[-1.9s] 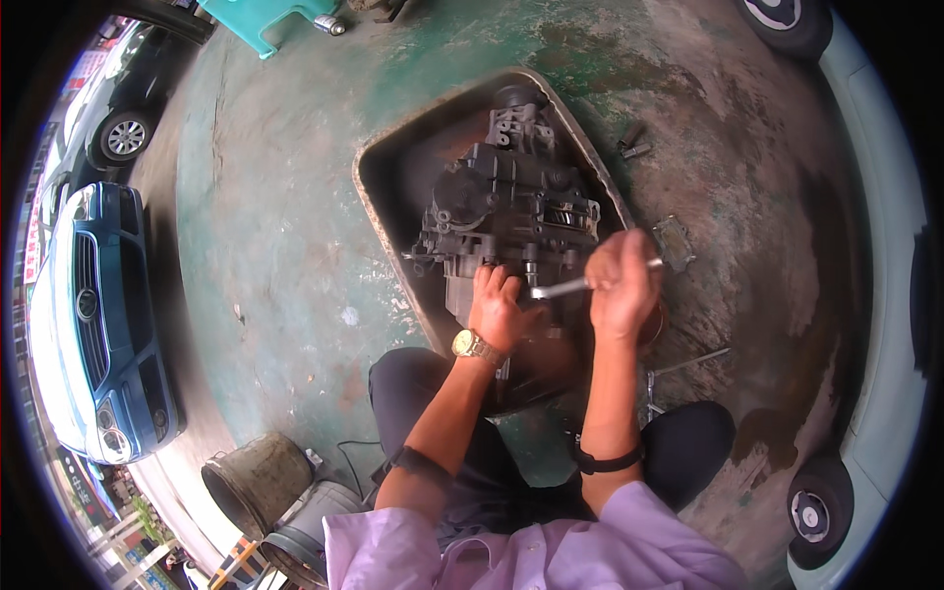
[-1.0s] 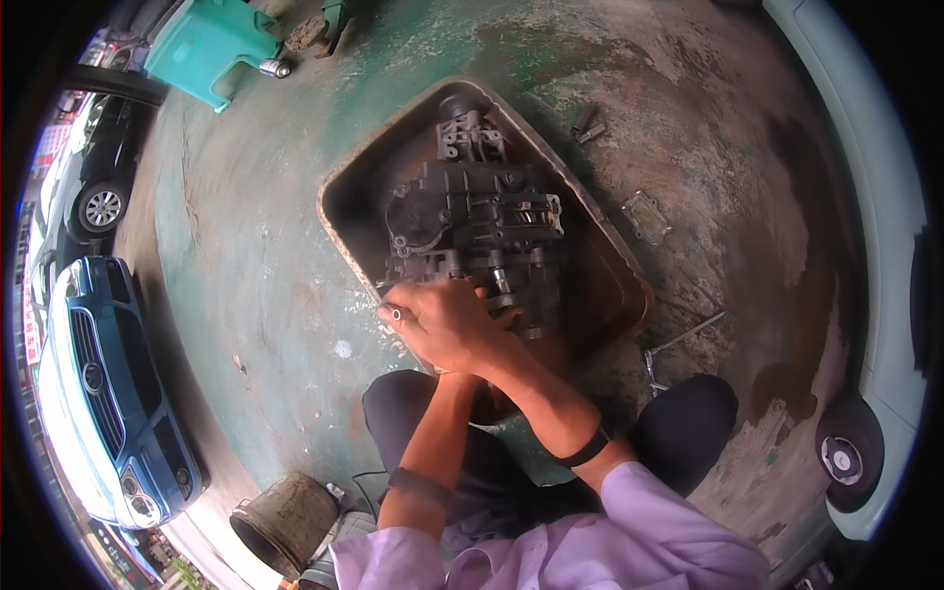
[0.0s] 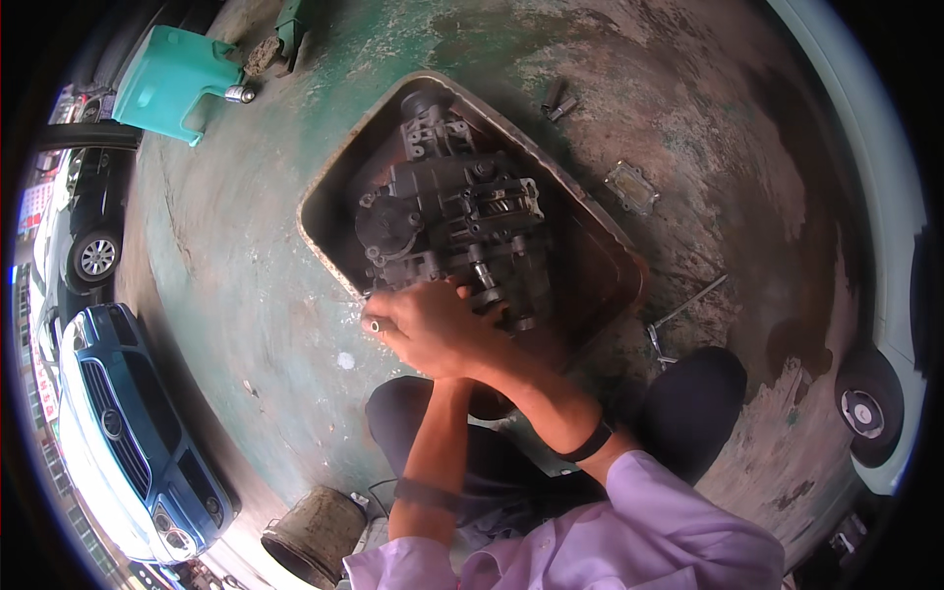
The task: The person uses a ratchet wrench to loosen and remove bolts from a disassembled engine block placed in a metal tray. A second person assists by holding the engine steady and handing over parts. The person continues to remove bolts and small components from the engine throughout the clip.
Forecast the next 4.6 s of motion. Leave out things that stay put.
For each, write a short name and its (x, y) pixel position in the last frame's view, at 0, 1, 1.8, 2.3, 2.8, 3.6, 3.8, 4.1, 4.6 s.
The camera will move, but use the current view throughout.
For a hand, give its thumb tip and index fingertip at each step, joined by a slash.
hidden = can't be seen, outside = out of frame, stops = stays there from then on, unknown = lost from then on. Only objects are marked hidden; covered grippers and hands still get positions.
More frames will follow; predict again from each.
chrome ratchet wrench with socket: (422, 316) (452, 289) (432, 316) (543, 279) (503, 283) (471, 282) (544, 281) (554, 267) (549, 273)
right hand: (379, 321)/(384, 315) (397, 283)/(391, 276) (349, 347)/(355, 339) (617, 232)/(607, 233) (475, 247)/(463, 253) (428, 282)/(430, 276) (618, 236)/(608, 236) (597, 216)/(579, 220) (611, 213)/(597, 214)

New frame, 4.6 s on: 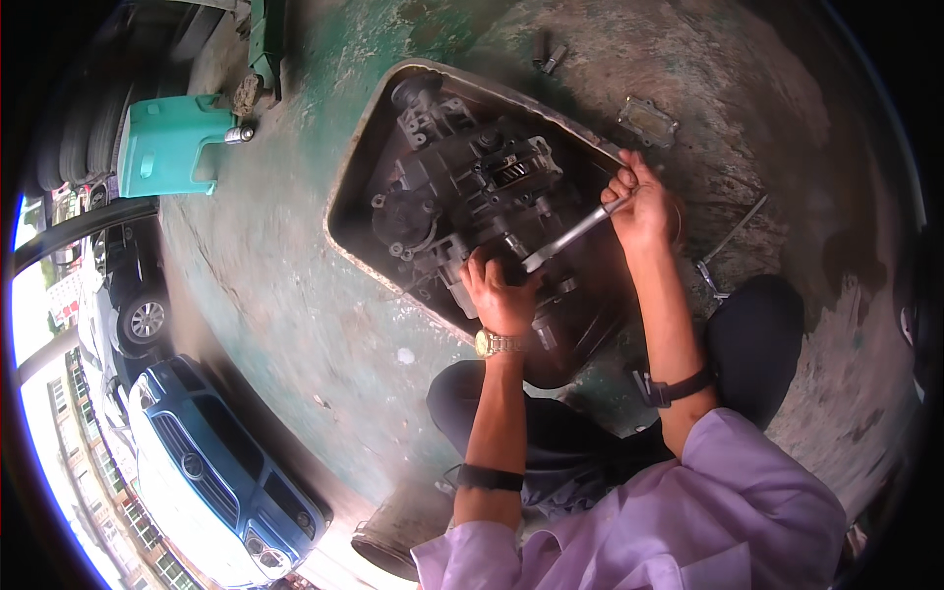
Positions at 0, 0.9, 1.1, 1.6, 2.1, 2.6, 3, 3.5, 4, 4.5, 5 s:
chrome ratchet wrench with socket: (581, 229) (584, 229) (578, 241) (465, 288) (583, 224) (586, 215) (545, 232) (582, 229) (478, 303) (582, 230) (567, 233)
left hand: (531, 272)/(504, 258) (533, 273)/(505, 263) (534, 273)/(506, 265) (509, 259)/(482, 255) (529, 274)/(502, 265) (537, 262)/(508, 251) (527, 268)/(502, 263) stops
right hand: (629, 152)/(614, 157) (641, 154)/(625, 155) (625, 192)/(616, 190) (412, 319)/(403, 301) (626, 155)/(616, 152) (616, 145)/(594, 140) (511, 205)/(500, 206) (646, 163)/(634, 163) (396, 367)/(403, 336) (625, 168)/(613, 171) (574, 186)/(553, 196)

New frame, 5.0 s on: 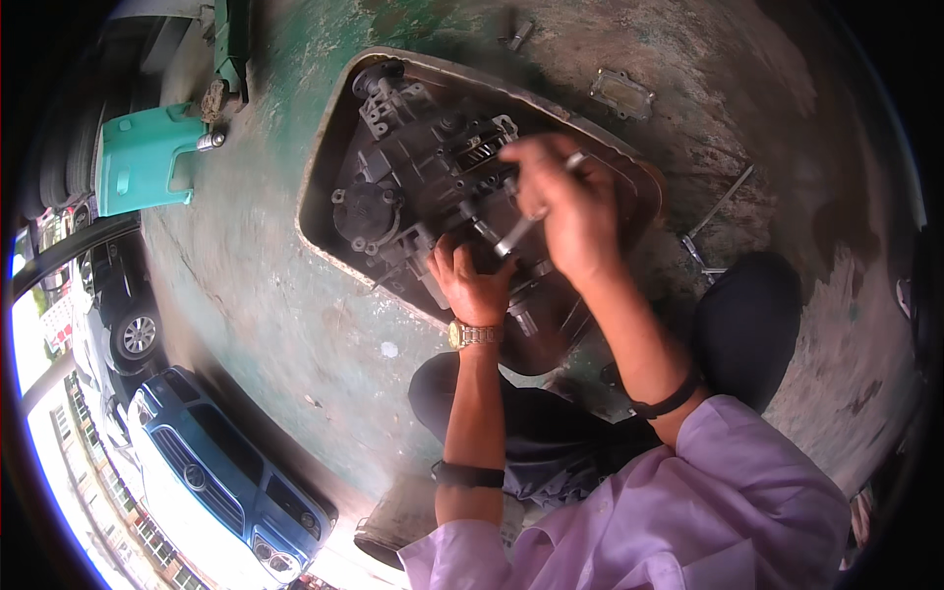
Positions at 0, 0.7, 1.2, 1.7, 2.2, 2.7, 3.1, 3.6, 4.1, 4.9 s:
chrome ratchet wrench with socket: (534, 214) (445, 278) (528, 219) (563, 206) (453, 301) (563, 202) (477, 239) (505, 225) (557, 214) (533, 225)
right hand: (538, 163)/(516, 176) (406, 322)/(414, 306) (533, 182)/(513, 189) (611, 134)/(605, 138) (406, 350)/(400, 332) (602, 137)/(581, 142) (438, 248)/(431, 246) (485, 203)/(462, 214) (609, 150)/(599, 150) (497, 172)/(483, 189)

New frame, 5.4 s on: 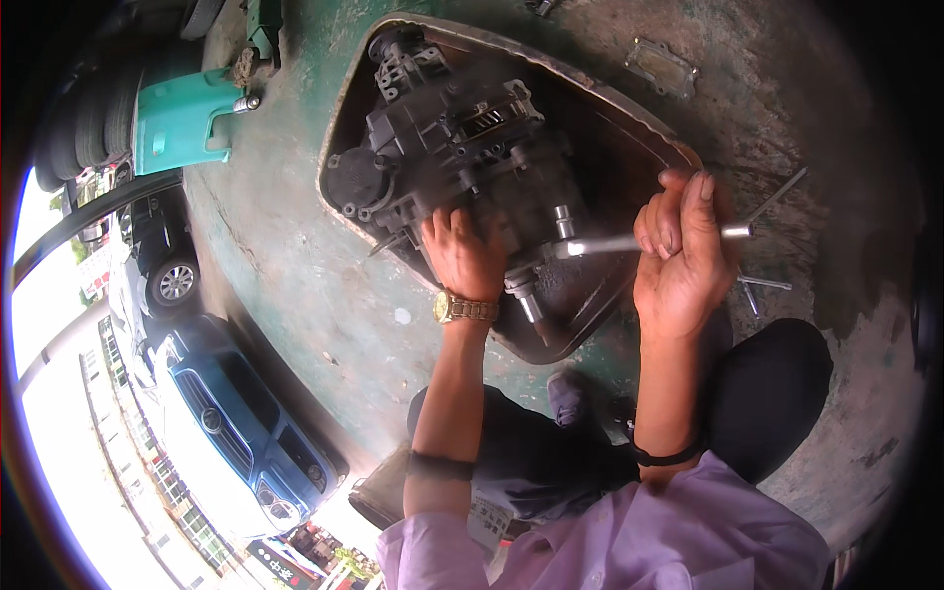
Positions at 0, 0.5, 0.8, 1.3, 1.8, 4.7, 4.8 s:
chrome ratchet wrench with socket: (643, 240) (678, 256) (683, 255) (680, 260) (672, 285) (658, 278) (661, 280)
left hand: (492, 217)/(467, 212) (475, 198)/(460, 204) (469, 197)/(455, 202) (468, 195)/(451, 205) (471, 193)/(448, 199) (459, 187)/(453, 173) (461, 188)/(452, 173)
right hand: (715, 176)/(668, 171) (705, 209)/(674, 210) (704, 210)/(674, 211) (696, 218)/(667, 223) (696, 247)/(664, 253) (673, 212)/(634, 213) (677, 211)/(638, 211)

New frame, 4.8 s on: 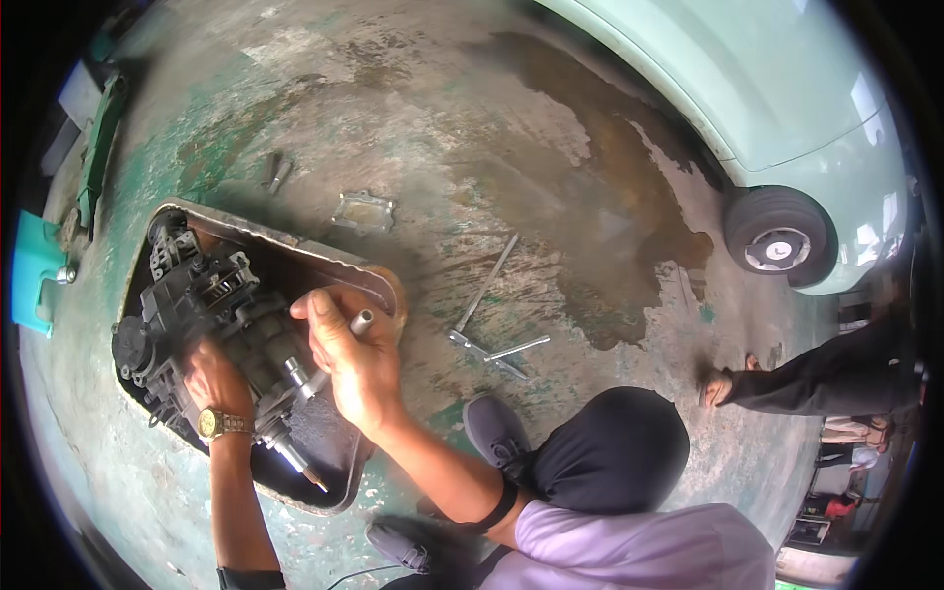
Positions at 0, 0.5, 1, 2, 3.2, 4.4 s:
left hand: (216, 361)/(208, 348) (226, 363)/(214, 351) (238, 353)/(225, 347) (239, 348)/(226, 345) (237, 358)/(221, 347) (229, 358)/(220, 348)
right hand: (316, 295)/(297, 312) (347, 287)/(325, 305) (362, 266)/(331, 286) (364, 267)/(335, 289) (351, 281)/(328, 302) (413, 250)/(374, 268)

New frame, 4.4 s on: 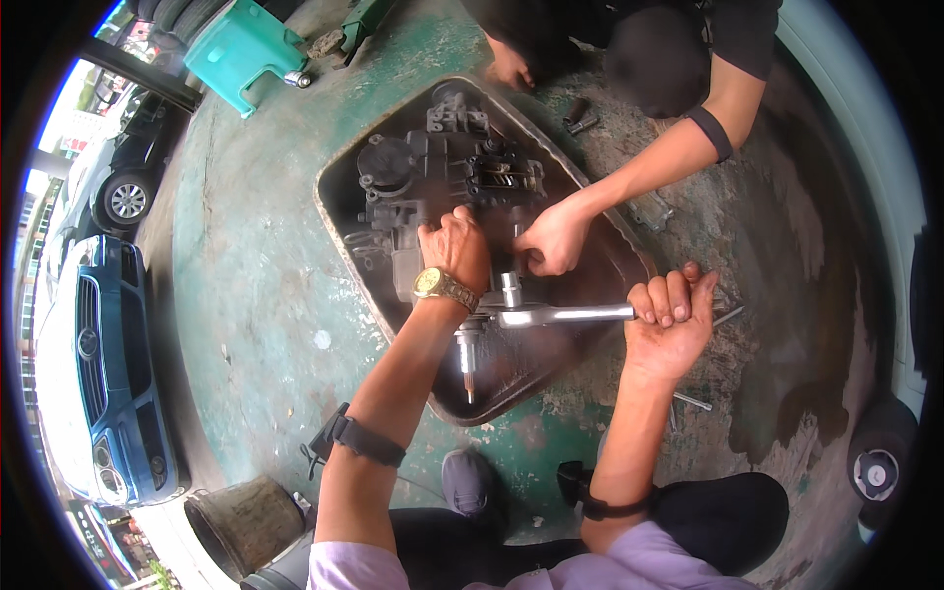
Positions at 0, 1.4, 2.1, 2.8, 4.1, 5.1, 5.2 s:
chrome ratchet wrench with socket: (606, 313) (607, 313) (606, 312) (605, 311) (603, 313) (596, 264) (592, 265)
right hand: (717, 270)/(690, 263) (708, 284)/(679, 271) (704, 281)/(674, 272) (703, 282)/(672, 270) (699, 283)/(667, 272) (680, 235)/(658, 229) (674, 237)/(654, 230)

